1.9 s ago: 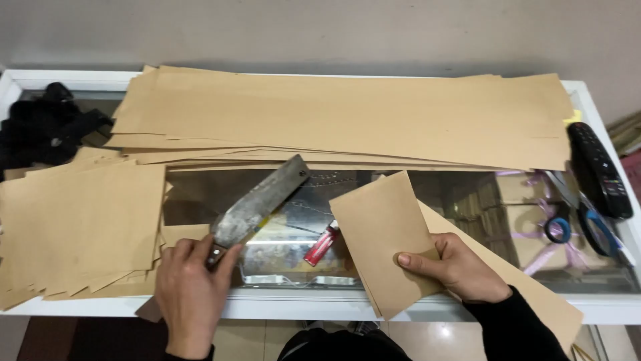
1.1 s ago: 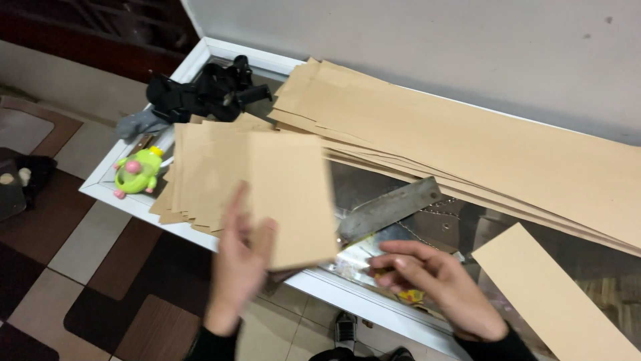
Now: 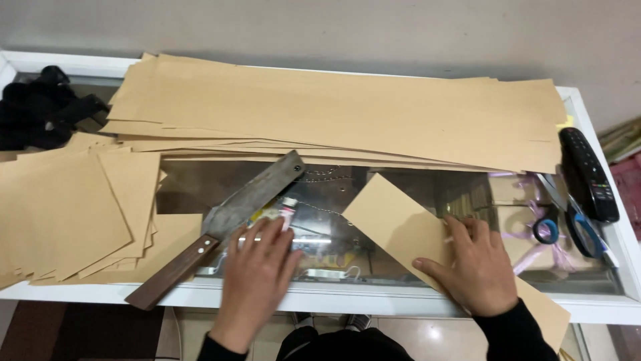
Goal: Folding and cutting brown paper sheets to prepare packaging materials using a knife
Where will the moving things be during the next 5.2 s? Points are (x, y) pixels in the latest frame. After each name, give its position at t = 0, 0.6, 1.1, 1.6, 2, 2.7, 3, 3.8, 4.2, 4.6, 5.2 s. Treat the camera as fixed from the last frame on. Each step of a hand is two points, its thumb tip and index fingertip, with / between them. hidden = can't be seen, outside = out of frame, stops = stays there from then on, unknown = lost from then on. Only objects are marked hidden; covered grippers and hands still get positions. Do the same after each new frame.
medium brown paper strip: (451, 263) (462, 257) (418, 250) (383, 218) (403, 229) (411, 226) (407, 228) (406, 229) (415, 230) (420, 225) (420, 226)
left hand: (302, 255)/(293, 233) (359, 270)/(355, 242) (339, 223)/(342, 231) (316, 216)/(310, 182) (395, 265)/(409, 231) (374, 243)/(369, 204) (360, 242)/(360, 207) (361, 241)/(360, 206) (380, 243)/(372, 210) (382, 248)/(378, 211) (289, 231)/(279, 204)
right hand: (414, 262)/(446, 216) (443, 235)/(446, 227) (427, 242)/(417, 236) (439, 239)/(439, 250) (437, 235)/(432, 245) (435, 238)/(436, 246) (436, 238)/(438, 247) (435, 239)/(443, 248) (447, 238)/(459, 250) (404, 235)/(401, 216) (365, 250)/(369, 220)

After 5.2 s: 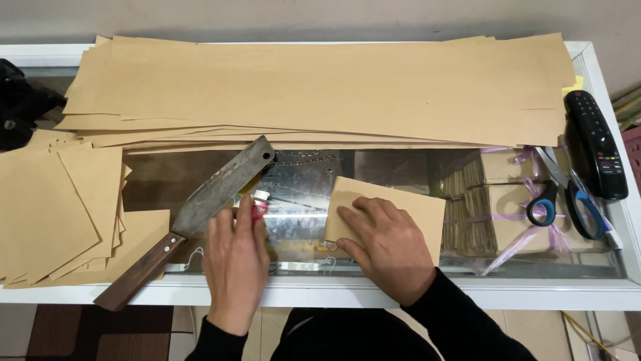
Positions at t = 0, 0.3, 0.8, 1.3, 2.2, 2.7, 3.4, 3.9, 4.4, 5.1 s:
red lighter: (257, 209) (301, 207) (331, 183) (333, 160) (320, 239) (319, 243) (299, 238) (290, 260) stops
medium brown paper strip: (386, 221) (385, 220) (384, 219) (384, 220) (384, 221) (385, 222) (378, 223) (377, 227) (375, 240) (382, 217)
left hand: (258, 223)/(246, 196) (308, 214)/(304, 198) (332, 191)/(332, 186) (332, 169)/(329, 161) (318, 243)/(320, 230) (316, 247)/(317, 236) (288, 237)/(281, 216) (332, 230)/(313, 188) (348, 242)/(330, 259) (198, 233)/(178, 206)
right hand: (338, 241)/(343, 209) (331, 251)/(336, 213) (329, 254)/(337, 214) (327, 253)/(339, 211) (329, 257)/(339, 214) (333, 252)/(345, 213) (397, 233)/(426, 186) (410, 229)/(420, 226) (408, 255)/(404, 210) (395, 229)/(386, 229)

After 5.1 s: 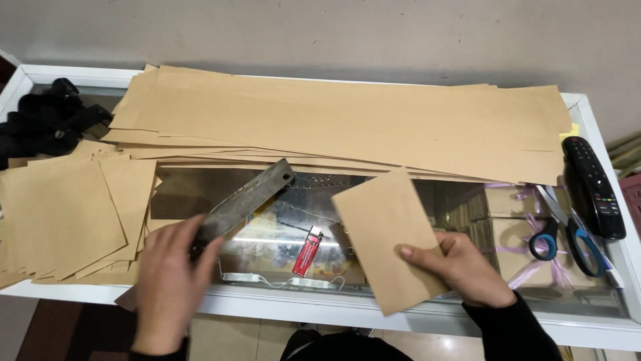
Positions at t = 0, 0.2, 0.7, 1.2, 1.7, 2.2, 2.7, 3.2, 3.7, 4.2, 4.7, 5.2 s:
large knife with wooden handle: (212, 229) (212, 229) (259, 238) (287, 240) (293, 243) (336, 234) (313, 240) (328, 246) (310, 240) (340, 244) (314, 238) (333, 237)
medium brown paper strip: (391, 241) (404, 238) (429, 234) (438, 237) (431, 241) (406, 255) (416, 258) (407, 259) (420, 262) (403, 267) (415, 272) (402, 277)
left hand: (220, 243)/(203, 217) (213, 254)/(189, 227) (255, 268)/(237, 238) (281, 265)/(263, 239) (287, 268)/(269, 242) (329, 256)/(311, 229) (310, 264)/(292, 235) (328, 267)/(310, 236) (304, 264)/(288, 230) (337, 260)/(321, 231) (307, 262)/(293, 229) (328, 261)/(313, 228)
right hand: (403, 252)/(394, 253) (414, 245)/(403, 247) (437, 238)/(427, 245) (446, 243)/(434, 248) (440, 250)/(433, 256) (414, 266)/(403, 267) (426, 267)/(416, 272) (418, 268)/(410, 276) (432, 270)/(422, 276) (415, 274)/(403, 279) (428, 279)/(422, 285) (418, 285)/(408, 290)

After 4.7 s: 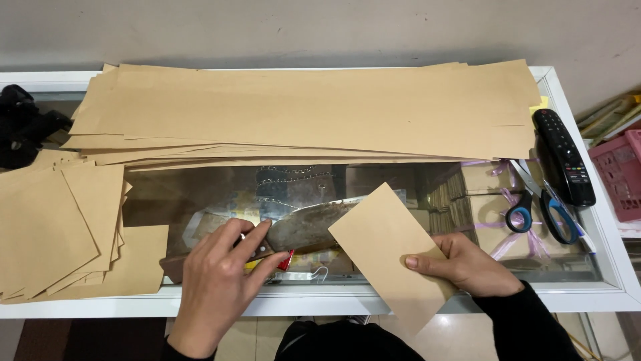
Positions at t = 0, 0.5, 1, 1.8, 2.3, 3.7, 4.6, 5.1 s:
large knife with wooden handle: (288, 232) (306, 229) (278, 227) (217, 237) (192, 242) (173, 239) (136, 248) (136, 248)
medium brown paper strip: (394, 256) (382, 262) (379, 264) (369, 220) (306, 207) (61, 236) stops
long brown paper strip: hidden hidden hidden hidden hidden (318, 117) (250, 189) (247, 186)
left hand: (284, 256)/(267, 224) (304, 253)/(287, 222) (274, 251)/(257, 219) (218, 262)/(196, 238) (263, 250)/(225, 198) (178, 275)/(170, 241) (232, 185)/(244, 209) (234, 200)/(237, 202)
right hand: (407, 262)/(402, 269) (397, 269)/(389, 275) (395, 269)/(387, 271) (380, 228)/(371, 239) (312, 217)/(299, 229) (295, 146)/(294, 125) (266, 220)/(266, 200) (439, 200)/(484, 196)

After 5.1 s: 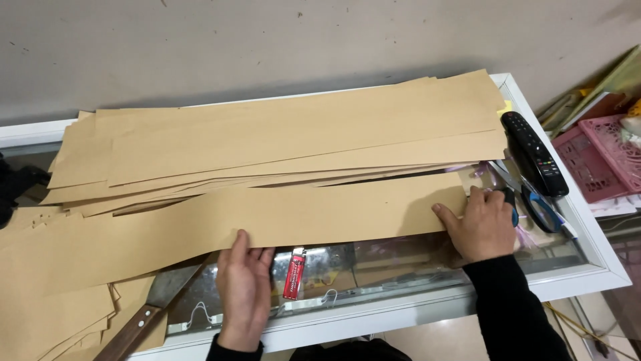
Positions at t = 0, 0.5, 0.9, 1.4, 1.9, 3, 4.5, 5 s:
long brown paper strip: (250, 219) (271, 228) (253, 238) (249, 237) (271, 210) (351, 232) stops
left hand: (242, 235)/(244, 236) (154, 249)/(149, 251) (104, 265)/(93, 279) (95, 263)/(84, 275) (61, 280)/(40, 245) (389, 267)/(403, 232) (413, 274)/(413, 238) (415, 276)/(413, 240)
right hand: (436, 206)/(476, 197) (438, 210)/(460, 191) (439, 209)/(464, 176) (440, 217)/(455, 193) (480, 201)/(482, 186) (452, 236)/(439, 250) (444, 244)/(451, 261) (447, 244)/(448, 258)

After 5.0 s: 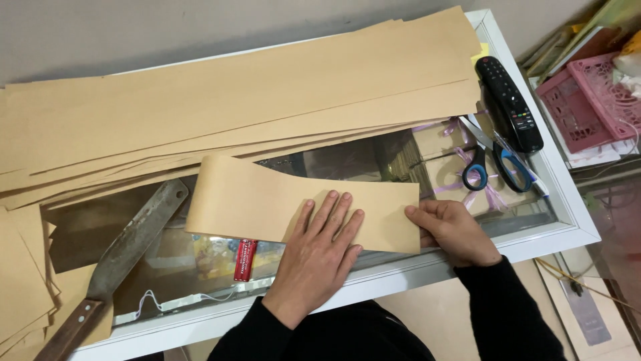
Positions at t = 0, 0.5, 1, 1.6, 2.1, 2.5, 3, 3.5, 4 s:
red lighter: (245, 258) (245, 258) (226, 236) (192, 244) (192, 244) (192, 244) (192, 244) (192, 244) (200, 234)
long brown paper strip: (303, 209) (398, 208) (368, 211) (379, 216) (378, 215) (379, 214) (379, 215) (362, 220) (365, 215)
left hand: (363, 248)/(363, 209) (330, 245)/(326, 202) (225, 247)/(215, 207) (351, 252)/(339, 206) (344, 243)/(340, 204) (287, 247)/(283, 204) (276, 253)/(275, 209) (276, 253)/(270, 210) (208, 251)/(199, 215)
right hand: (406, 209)/(408, 223) (500, 206)/(491, 214) (465, 204)/(454, 210) (474, 205)/(465, 213) (474, 203)/(464, 208) (476, 202)/(468, 212) (476, 203)/(475, 216) (308, 238)/(304, 215) (279, 244)/(276, 219)

